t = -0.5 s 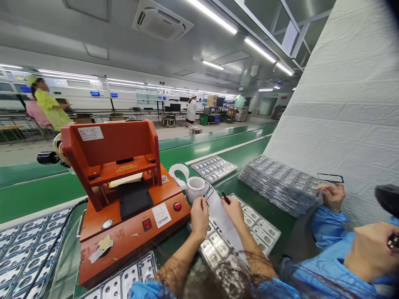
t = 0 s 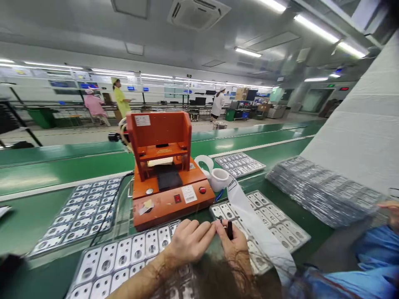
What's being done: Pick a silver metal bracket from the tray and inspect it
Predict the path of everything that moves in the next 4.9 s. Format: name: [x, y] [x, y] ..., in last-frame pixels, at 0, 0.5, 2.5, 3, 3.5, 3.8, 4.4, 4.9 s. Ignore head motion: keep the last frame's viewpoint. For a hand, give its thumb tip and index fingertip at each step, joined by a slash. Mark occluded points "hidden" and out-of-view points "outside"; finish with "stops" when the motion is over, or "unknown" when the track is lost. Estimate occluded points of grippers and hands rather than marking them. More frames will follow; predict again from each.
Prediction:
thin black adhesive gasket: hidden outside hidden [183, 286] outside outside outside outside
black tweezers: [229, 230] hidden hidden outside outside outside outside outside
left hand: [211, 225]/[216, 222] outside outside outside outside outside outside outside
right hand: [214, 222]/[211, 230] outside unknown

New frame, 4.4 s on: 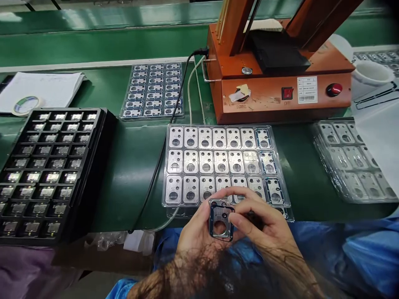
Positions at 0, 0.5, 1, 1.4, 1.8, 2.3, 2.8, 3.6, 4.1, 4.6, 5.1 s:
black tweezers: [254, 220] [256, 219] [258, 220] [259, 223] [262, 227] [263, 225] [259, 225] [257, 226] stops
left hand: [207, 204]/[221, 195] [216, 200]/[222, 197] [214, 200]/[222, 194] [213, 200]/[221, 194] [213, 202]/[223, 193] [214, 200]/[223, 193] [215, 202]/[224, 194] [213, 201]/[222, 193] [215, 202]/[223, 194] stops
right hand: [227, 213]/[227, 226] [228, 216]/[232, 228] [231, 216]/[235, 231] [233, 217]/[237, 231] [234, 220]/[230, 227] [233, 217]/[233, 228] [232, 216]/[236, 229] [233, 216]/[231, 223] [233, 215]/[231, 220] [234, 216]/[233, 223] [235, 215]/[234, 223]

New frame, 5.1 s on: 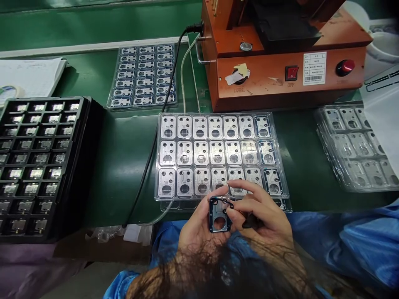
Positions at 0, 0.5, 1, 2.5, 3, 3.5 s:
black tweezers: [251, 221] [249, 223] [246, 227] [237, 229] [235, 228] hidden
left hand: [209, 197]/[221, 190] [219, 206]/[221, 193] [218, 207]/[220, 197] [216, 201]/[224, 196] stops
right hand: [229, 209]/[229, 216] [231, 209]/[230, 217] [228, 212]/[225, 215] [236, 215]/[222, 209] [242, 216]/[221, 206] unknown

